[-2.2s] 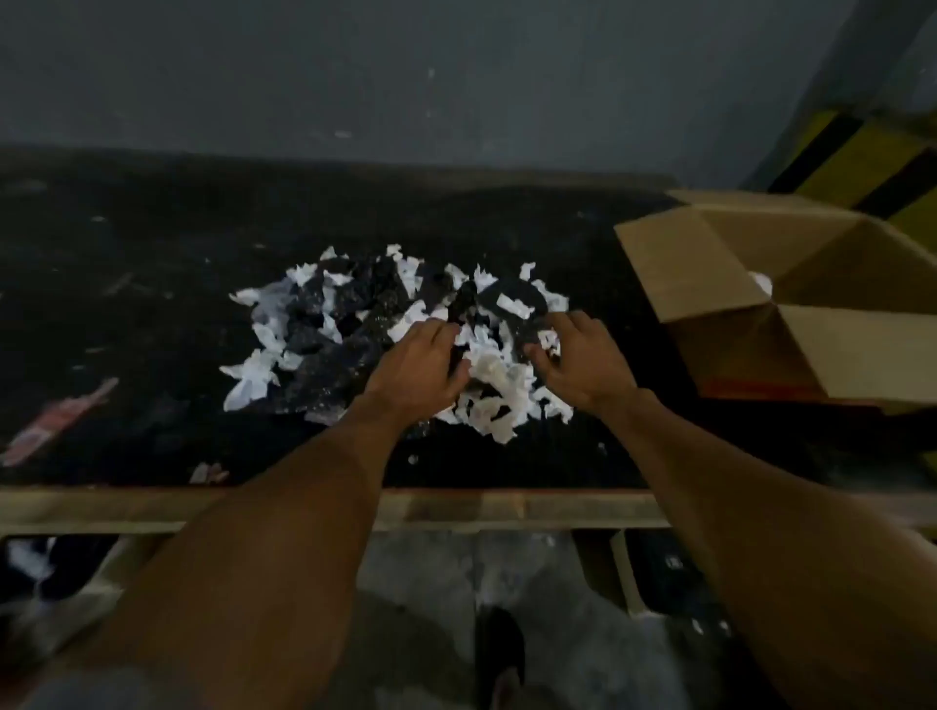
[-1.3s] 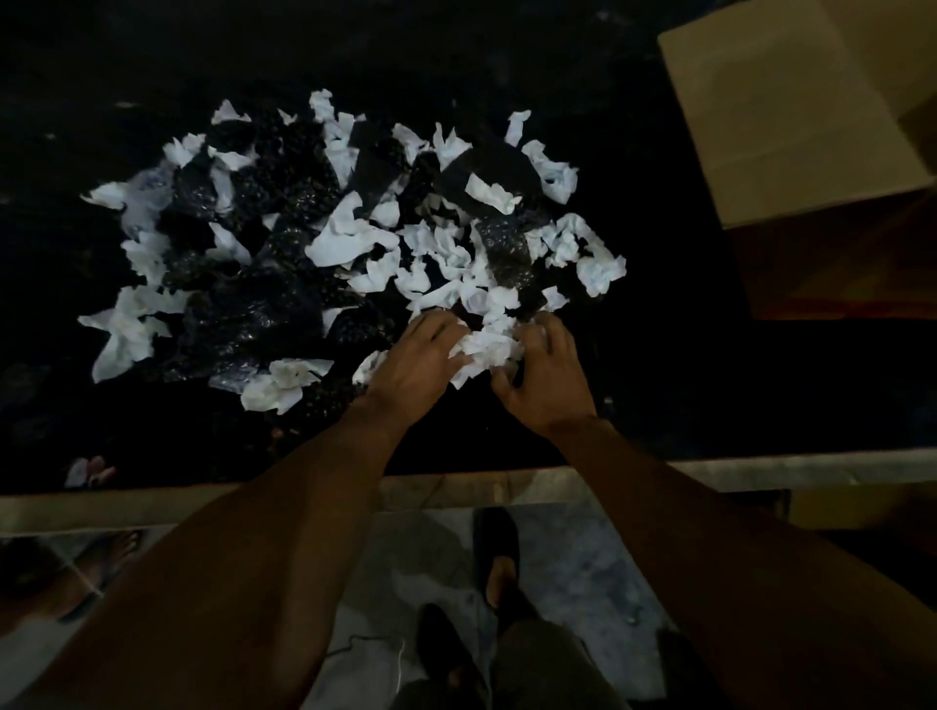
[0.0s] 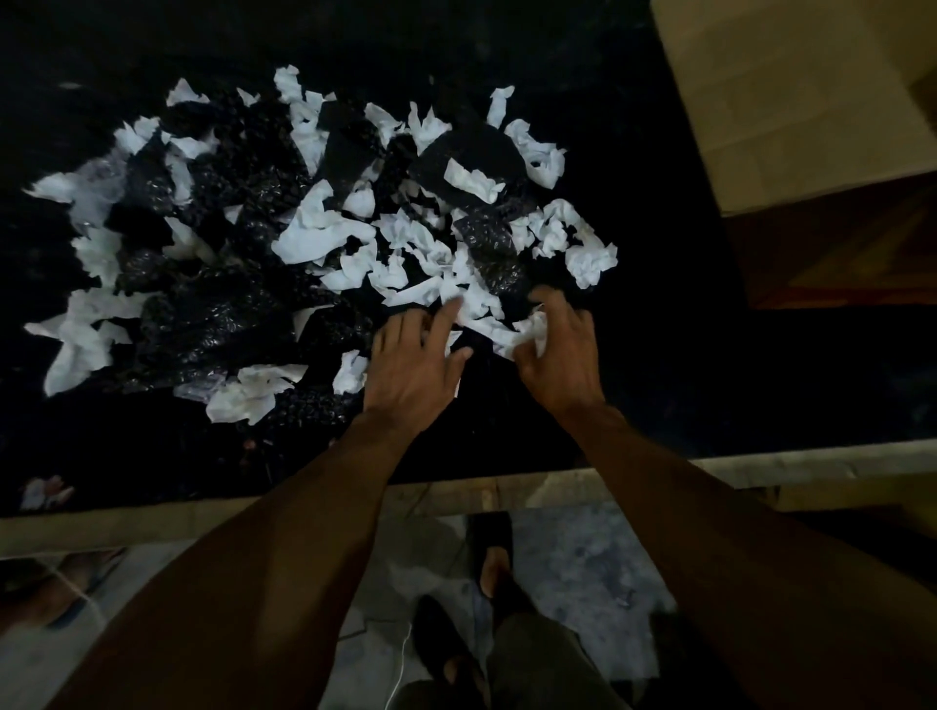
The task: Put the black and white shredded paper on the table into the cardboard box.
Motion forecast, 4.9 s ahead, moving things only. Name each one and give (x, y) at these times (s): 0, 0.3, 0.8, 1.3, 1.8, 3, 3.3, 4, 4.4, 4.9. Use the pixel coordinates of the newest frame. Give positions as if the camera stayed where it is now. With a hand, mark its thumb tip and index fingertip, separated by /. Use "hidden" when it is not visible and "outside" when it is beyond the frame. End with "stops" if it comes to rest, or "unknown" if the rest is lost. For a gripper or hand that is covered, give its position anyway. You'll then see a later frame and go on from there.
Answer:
handful of white paper scraps: (447, 334) (440, 324) (449, 323) (447, 324) (450, 314) hidden hidden outside outside outside
handful of white paper scraps: (527, 334) (520, 338) (513, 330) (516, 328) (542, 328) hidden outside outside outside outside
left hand: (465, 346)/(449, 296) (474, 341)/(459, 306) (467, 328)/(448, 318) (465, 329)/(443, 305) (467, 312)/(452, 297) outside outside outside outside outside
right hand: (524, 344)/(530, 302) (522, 347)/(527, 327) (523, 346)/(516, 314) (517, 346)/(527, 337) (536, 336)/(541, 346) outside outside outside outside outside

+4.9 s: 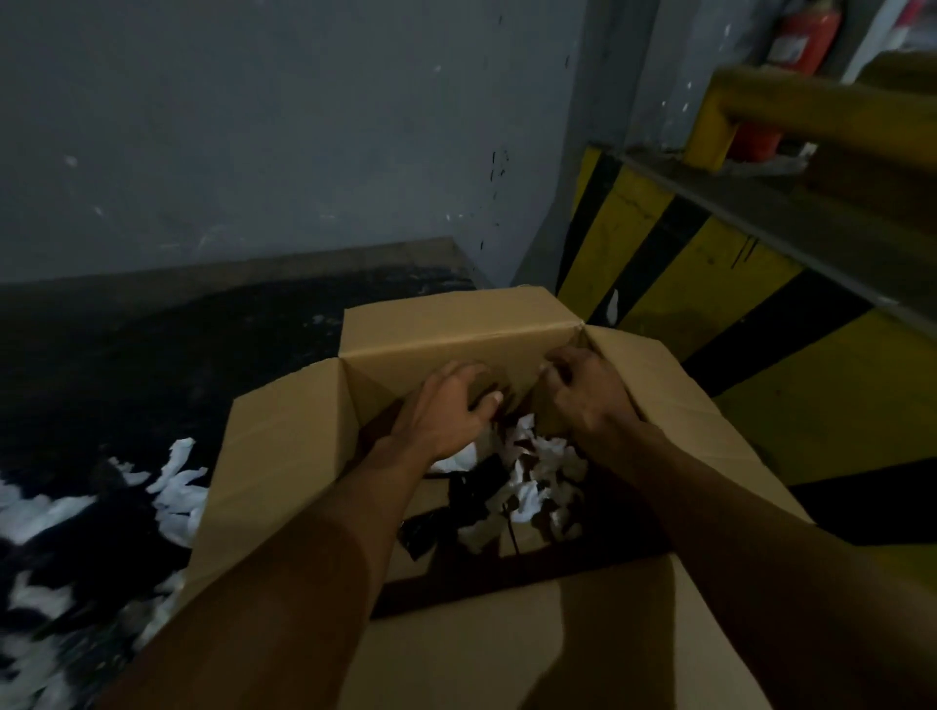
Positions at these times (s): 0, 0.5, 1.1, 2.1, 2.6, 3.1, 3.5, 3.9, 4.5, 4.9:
handful of black and white scraps: hidden hidden outside outside (62, 692) outside (70, 696) outside (64, 709) outside
handful of white paper scraps: (190, 616) (190, 616) (190, 616) (169, 610) (183, 634) (177, 634) (169, 642) (174, 648) (177, 646) (182, 642)
left hand: (498, 388)/(484, 359) (377, 405)/(321, 332) outside outside (65, 704)/(32, 688) outside/(61, 657) (82, 691)/(61, 705) (64, 703)/(45, 704) outside/(42, 702) outside
right hand: (541, 365)/(539, 361) (453, 349)/(475, 313) outside (141, 660)/(140, 609) (144, 650)/(157, 629) (164, 658)/(138, 617) (125, 662)/(136, 642) (113, 663)/(155, 655) (109, 670)/(157, 651) (135, 663)/(161, 651)

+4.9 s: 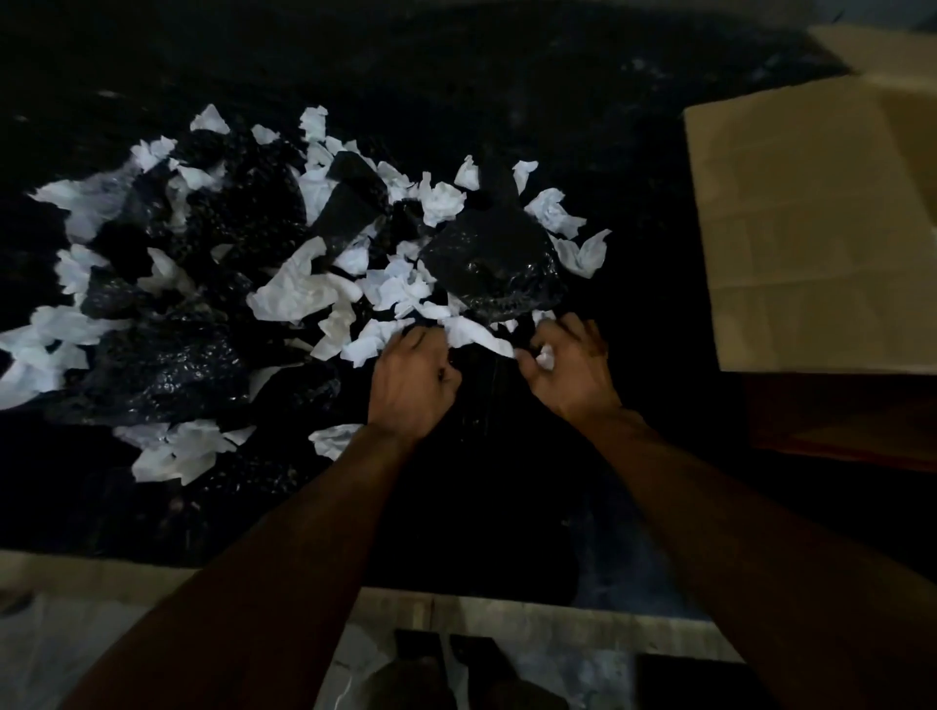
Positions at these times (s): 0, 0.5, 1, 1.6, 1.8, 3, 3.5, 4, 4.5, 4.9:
handful of black and white scraps: (442, 375) (409, 264) outside outside outside outside hidden hidden hidden hidden
handful of white paper scraps: (545, 356) (579, 295) outside outside outside outside hidden hidden hidden hidden
bunch of mostly white paper scraps: hidden hidden hidden hidden hidden hidden hidden (392, 318) (395, 274) (423, 269)
bunch of black shredded scraps: (492, 261) (492, 261) (492, 261) (492, 261) (492, 261) (492, 261) (492, 261) (492, 261) (465, 254) (469, 266)
left hand: (443, 367)/(439, 362) (456, 250)/(428, 214) outside outside outside outside (758, 153)/(694, 101) (342, 287)/(337, 233) (415, 336)/(379, 186) (427, 325)/(438, 193)
right hand: (521, 356)/(536, 356) (522, 292)/(558, 252) outside outside outside outside (910, 107)/(873, 86) (525, 238)/(543, 217) (447, 281)/(482, 207) (440, 279)/(478, 216)

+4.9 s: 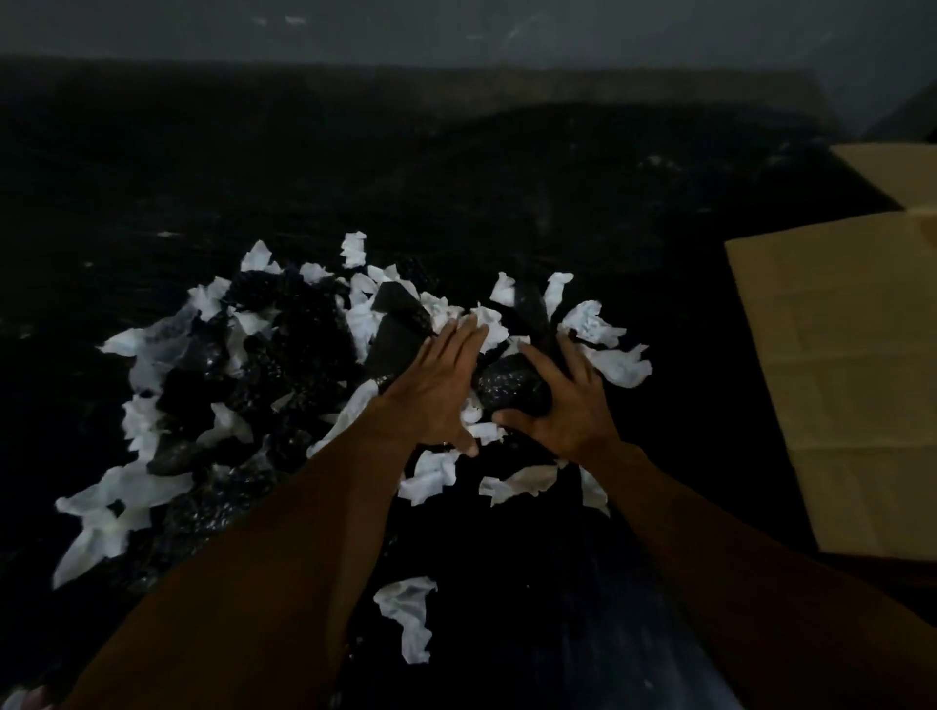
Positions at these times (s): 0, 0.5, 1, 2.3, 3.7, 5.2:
bunch of mostly white paper scraps: (471, 395) (486, 388) (487, 399) (527, 263) outside hidden
bunch of black shredded scraps: (514, 384) (522, 388) (529, 388) (822, 223) outside outside
left hand: (480, 455)/(483, 324) (500, 381)/(485, 333) (480, 367)/(466, 380) (498, 208)/(441, 114) outside outside
right hand: (492, 413)/(523, 341) (501, 404)/(531, 358) (521, 405)/(533, 372) (756, 241)/(853, 107) outside outside

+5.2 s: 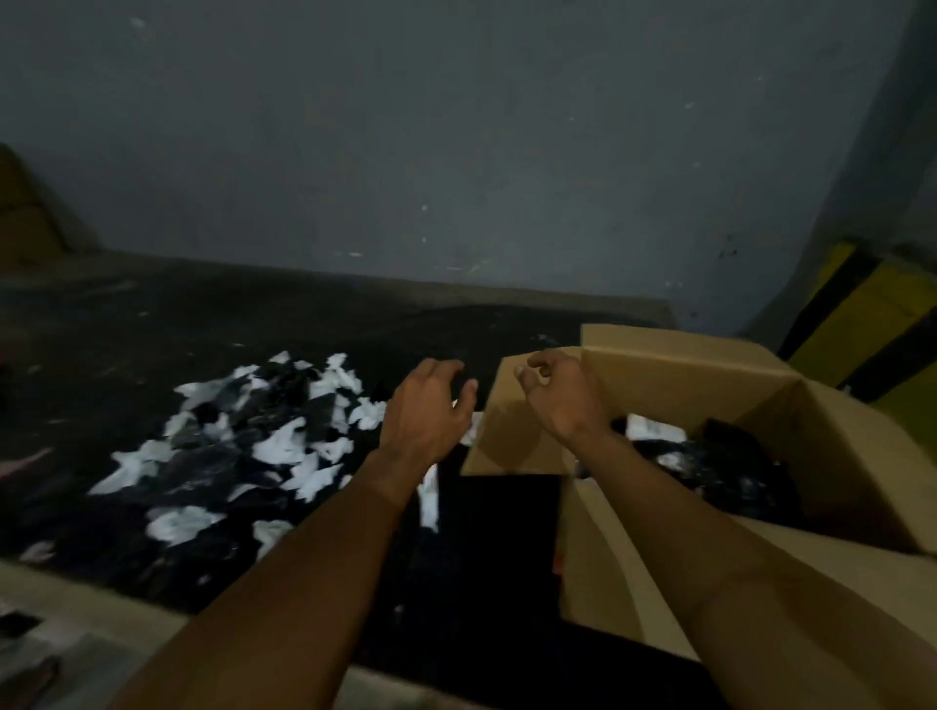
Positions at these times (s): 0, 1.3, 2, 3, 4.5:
handful of white paper scraps: (319, 468) (330, 449) (337, 455) (415, 402) (379, 438)
handful of white paper scraps: (429, 498) (410, 485) (408, 494) (468, 420) (456, 456)
left hand: (471, 379)/(459, 361) (327, 474)/(336, 439) (341, 471)/(351, 454) (415, 400)/(413, 387) (377, 426)/(386, 417)
right hand: (520, 365)/(529, 357) (343, 475)/(382, 451) (373, 478)/(378, 480) (456, 409)/(466, 385) (443, 432)/(437, 434)

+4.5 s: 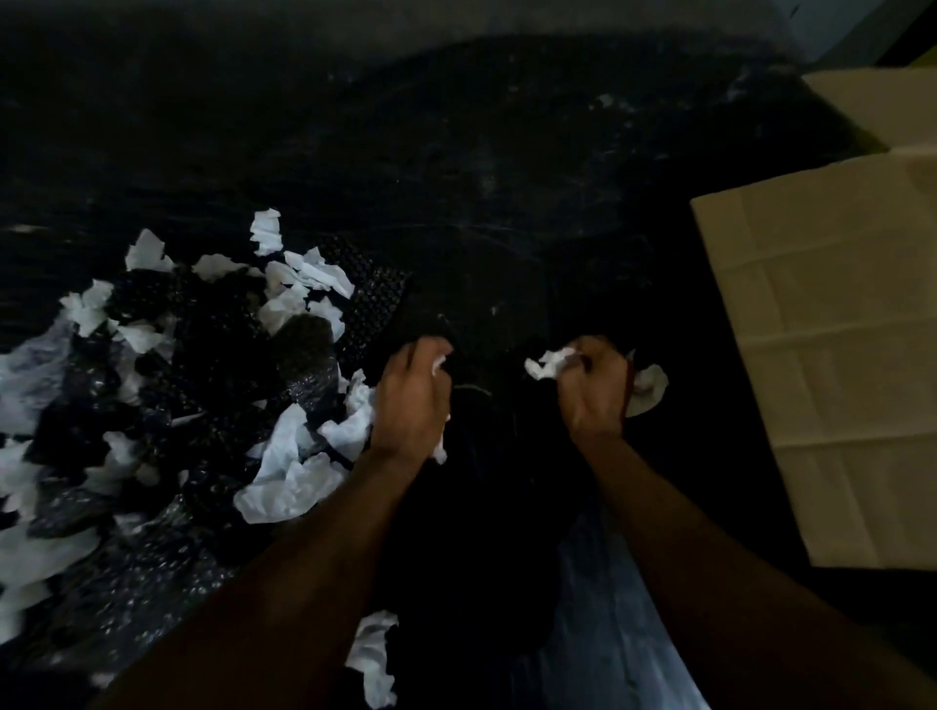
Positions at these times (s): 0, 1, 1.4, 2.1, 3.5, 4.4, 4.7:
handful of white paper scraps: (438, 381) (435, 389) (429, 377) (417, 356) outside outside outside
handful of white paper scraps: (553, 363) (567, 397) (582, 379) (612, 365) outside outside outside
left hand: (436, 369)/(444, 347) (439, 406)/(420, 378) (426, 385)/(433, 365) (481, 360)/(439, 347) outside outside outside
right hand: (563, 356)/(550, 360) (559, 397)/(563, 382) (571, 358)/(582, 345) (564, 350)/(594, 310) outside outside outside

